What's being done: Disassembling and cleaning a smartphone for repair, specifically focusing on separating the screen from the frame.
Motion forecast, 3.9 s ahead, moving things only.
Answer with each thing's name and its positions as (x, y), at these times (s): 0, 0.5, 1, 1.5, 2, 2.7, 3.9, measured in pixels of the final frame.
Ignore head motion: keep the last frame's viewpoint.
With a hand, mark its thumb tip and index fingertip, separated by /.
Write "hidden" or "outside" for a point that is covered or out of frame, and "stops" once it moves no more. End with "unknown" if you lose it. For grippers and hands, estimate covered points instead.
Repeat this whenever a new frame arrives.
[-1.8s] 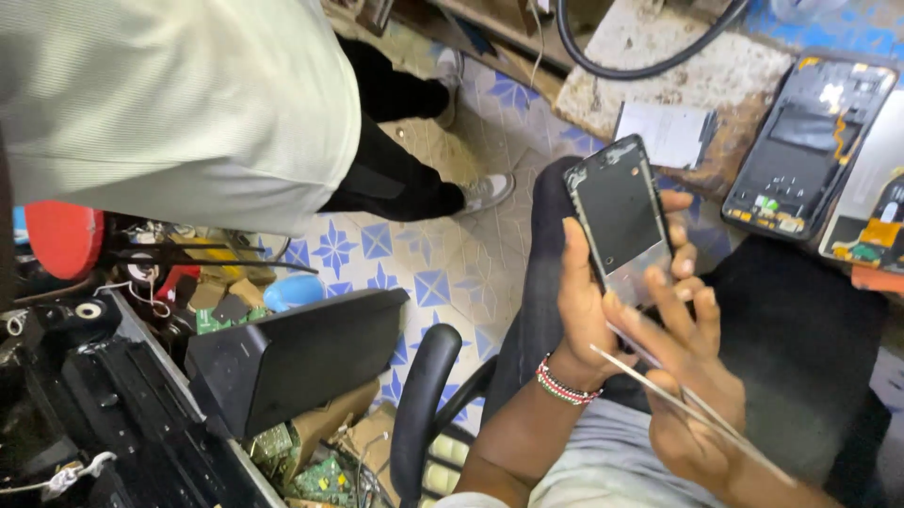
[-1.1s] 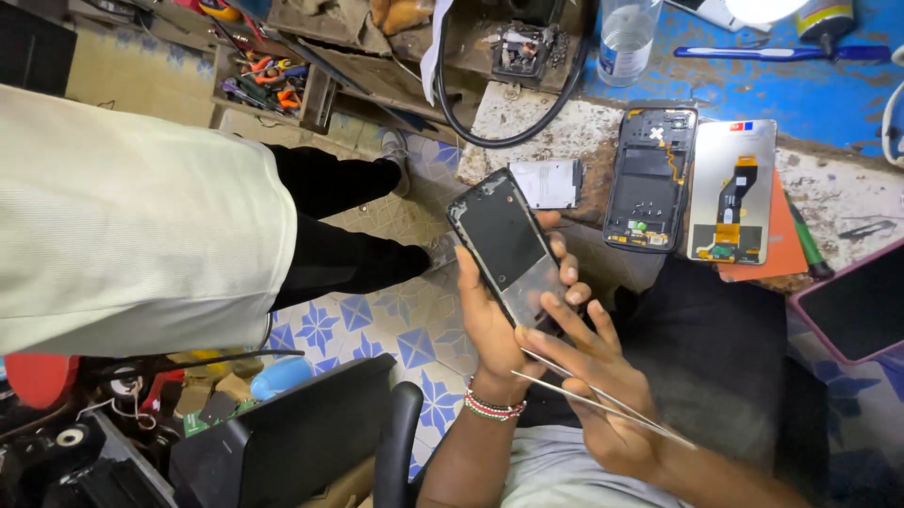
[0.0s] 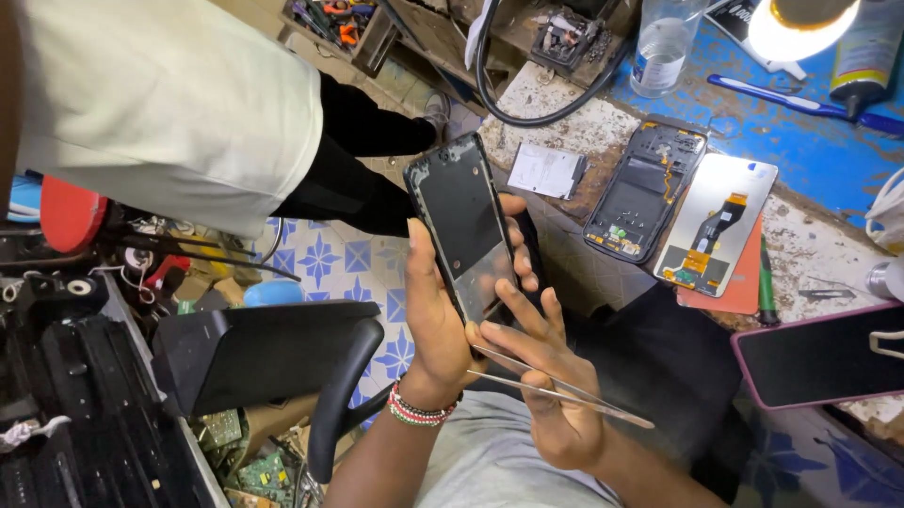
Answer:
black and silver phone frame: (462, 233) (521, 225) (512, 223) (494, 219) (482, 233) (535, 266) (532, 260)
metal tweezers: (562, 394) (607, 381) (572, 388) (535, 365) (525, 382) (563, 407) (549, 369)
left hand: (412, 223)/(517, 207) (465, 211)/(571, 209) (470, 200)/(561, 207) (454, 204)/(539, 205) (435, 222)/(525, 222) (492, 250)/(528, 280) (492, 235)/(539, 259)
right hand: (534, 378)/(485, 329) (562, 374)/(525, 303) (526, 372)/(512, 322) (492, 348)/(494, 309) (490, 365)/(486, 332) (558, 381)/(521, 351) (529, 336)/(498, 335)

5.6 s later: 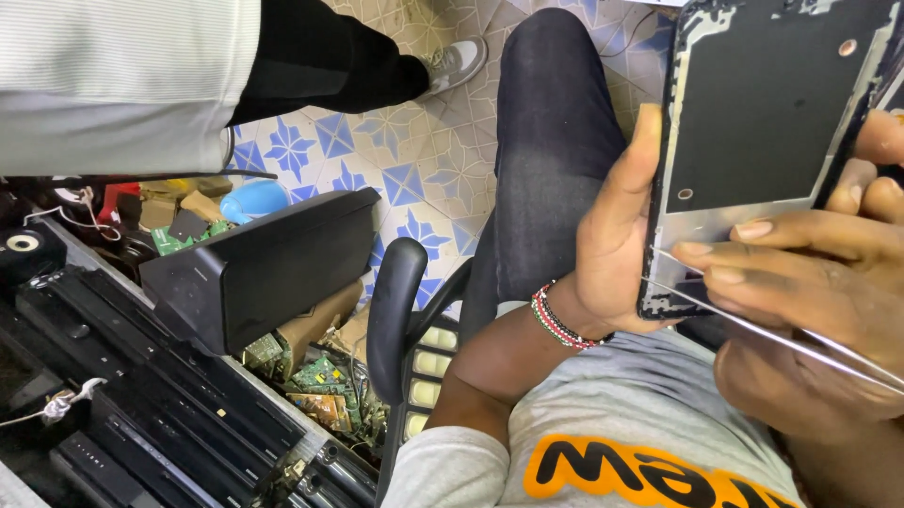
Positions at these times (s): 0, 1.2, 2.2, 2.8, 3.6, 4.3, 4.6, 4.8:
black and silver phone frame: (756, 155) (701, 137) (702, 141) (699, 141) (678, 136) (617, 137) (612, 144) (614, 147)
metal tweezers: (791, 341) (795, 338) (785, 320) (783, 324) (795, 344) (758, 358) (700, 337) (701, 324)
left hand: (648, 117)/(771, 165) (610, 150)/(797, 107) (609, 112)/(810, 96) (607, 118)/(817, 93) (583, 104)/(800, 71) (517, 174)/(654, 114) (506, 214)/(716, 81) (514, 232)/(721, 95)
right hand: (762, 278)/(829, 179) (721, 312)/(695, 295) (729, 302)/(699, 298) (731, 317)/(691, 312) (715, 330)/(678, 312) (720, 326)/(690, 317) (638, 284)/(647, 285) (660, 296)/(646, 286)

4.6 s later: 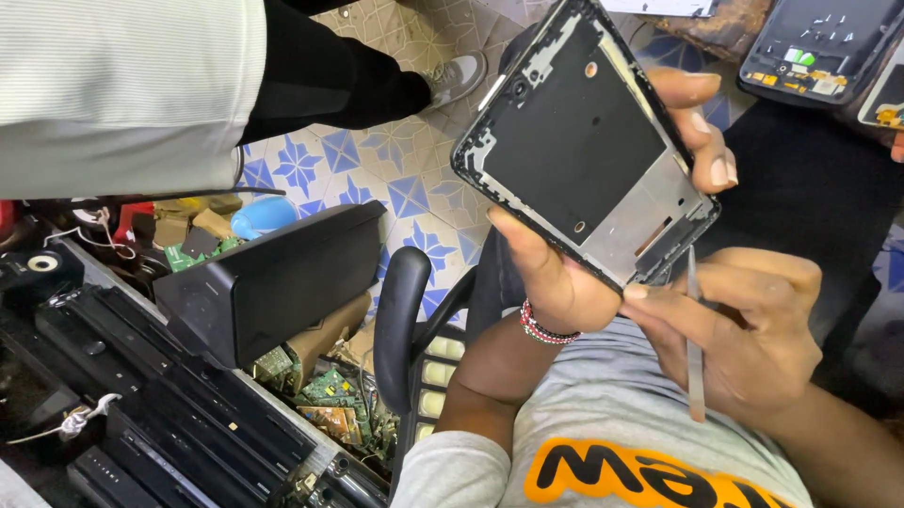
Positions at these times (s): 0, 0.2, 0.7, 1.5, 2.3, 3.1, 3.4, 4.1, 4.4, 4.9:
black and silver phone frame: (589, 152) (591, 156) (566, 149) (677, 267) (730, 242) (658, 294) (662, 304) (670, 314) (680, 316) (677, 330)
metal tweezers: (694, 336) (693, 323) (740, 342) (850, 253) (841, 266) (875, 402) (854, 367) (865, 365) (823, 374) (864, 346)
left hand: (495, 222)/(680, 91) (504, 239)/(686, 104) (466, 214)/(663, 79) (597, 424)/(725, 243) (754, 300)/(775, 169) (585, 215)/(796, 204) (578, 205)/(801, 200) (587, 216)/(798, 201) (589, 233)/(798, 199) (598, 233)/(826, 232)
right hand: (631, 287)/(639, 286) (652, 297)/(639, 289) (702, 299)/(695, 324) (754, 240)/(727, 236) (774, 202)/(777, 210) (833, 351)/(806, 293) (759, 278)/(731, 331) (805, 325)/(809, 240) (769, 302)/(725, 286) (814, 333)/(802, 253)

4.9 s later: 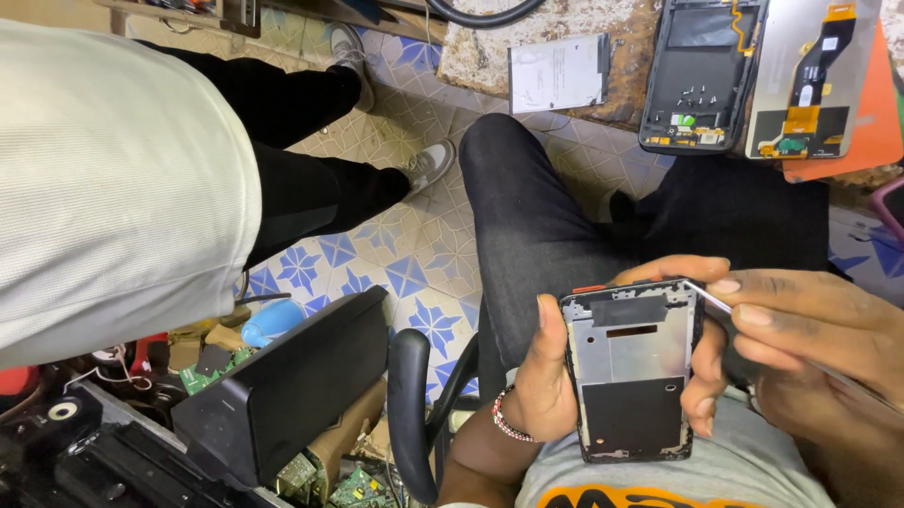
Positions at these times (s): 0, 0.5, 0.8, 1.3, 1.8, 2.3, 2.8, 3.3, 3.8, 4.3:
black and silver phone frame: (629, 371) (633, 380) (656, 386) (636, 378) (660, 390) (657, 385) (645, 376) (642, 365) (625, 333) (626, 330)
metal tweezers: (798, 353) (801, 360) (790, 381) (806, 365) (788, 385) (799, 366) (779, 311) (806, 299) (715, 240) (761, 236)
left hand: (543, 301)/(722, 266) (558, 299)/(738, 282) (596, 296)/(709, 343) (560, 293)/(728, 274) (608, 292)/(709, 338) (604, 317)/(671, 327) (599, 293)/(725, 373) (589, 266)/(724, 367) (574, 230)/(698, 315) (580, 226)/(700, 316)
right hand: (755, 349)/(727, 281) (724, 321)/(641, 300) (721, 377)/(707, 348) (717, 323)/(627, 287) (742, 372)/(699, 338) (722, 360)/(663, 289) (697, 301)/(687, 276) (719, 285)/(718, 256) (668, 249)/(672, 231) (689, 261)/(699, 223)

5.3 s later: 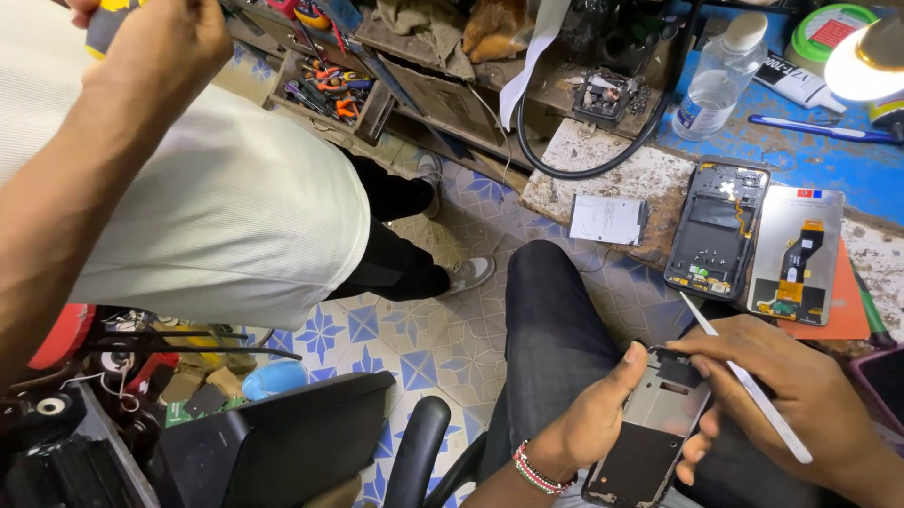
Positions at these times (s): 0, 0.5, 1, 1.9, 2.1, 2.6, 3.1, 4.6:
black and silver phone frame: (650, 428) (654, 438) (638, 416) (637, 415) (639, 414) (638, 413) (637, 412) (615, 398)
metal tweezers: (746, 378) (750, 384) (807, 367) (715, 351) (723, 346) (730, 339) (730, 344) (725, 357)
left hand: (635, 347)/(693, 409) (648, 357)/(718, 450) (604, 331)/(717, 351) (614, 355)/(635, 396) (623, 340)/(695, 402) (612, 344)/(696, 385) (608, 342)/(691, 388) (557, 350)/(663, 311)
right hand: (705, 364)/(673, 343) (667, 369)/(686, 369) (800, 363)/(747, 312) (685, 353)/(663, 337) (675, 357)/(664, 330) (695, 338)/(674, 326) (686, 336)/(662, 326) (661, 356)/(670, 343)

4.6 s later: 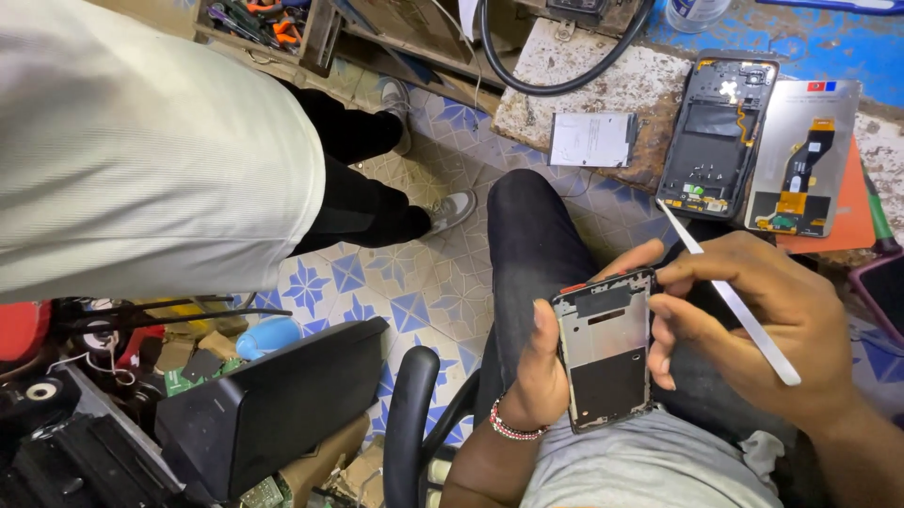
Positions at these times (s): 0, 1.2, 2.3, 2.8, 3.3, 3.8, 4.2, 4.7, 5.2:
black and silver phone frame: (606, 350) (623, 351) (632, 371) (629, 365) (629, 363) (634, 365) (630, 362) (630, 360) (620, 327)
metal tweezers: (729, 294) (727, 297) (736, 371) (732, 363) (731, 352) (730, 345) (721, 346) (722, 350) (676, 333)
left hand: (539, 305)/(658, 246) (574, 314)/(672, 254) (584, 281)/(666, 310) (589, 279)/(677, 310) (591, 276)/(676, 307) (595, 283)/(645, 329) (591, 276)/(670, 296) (589, 271)/(667, 306) (572, 260)/(646, 219)
right hand: (656, 298)/(666, 282) (689, 279)/(684, 277) (664, 347)/(655, 319) (657, 333)/(646, 319) (671, 323)/(657, 312) (666, 317)/(668, 318) (657, 326)/(641, 324) (653, 320)/(639, 323) (653, 322)/(613, 261)

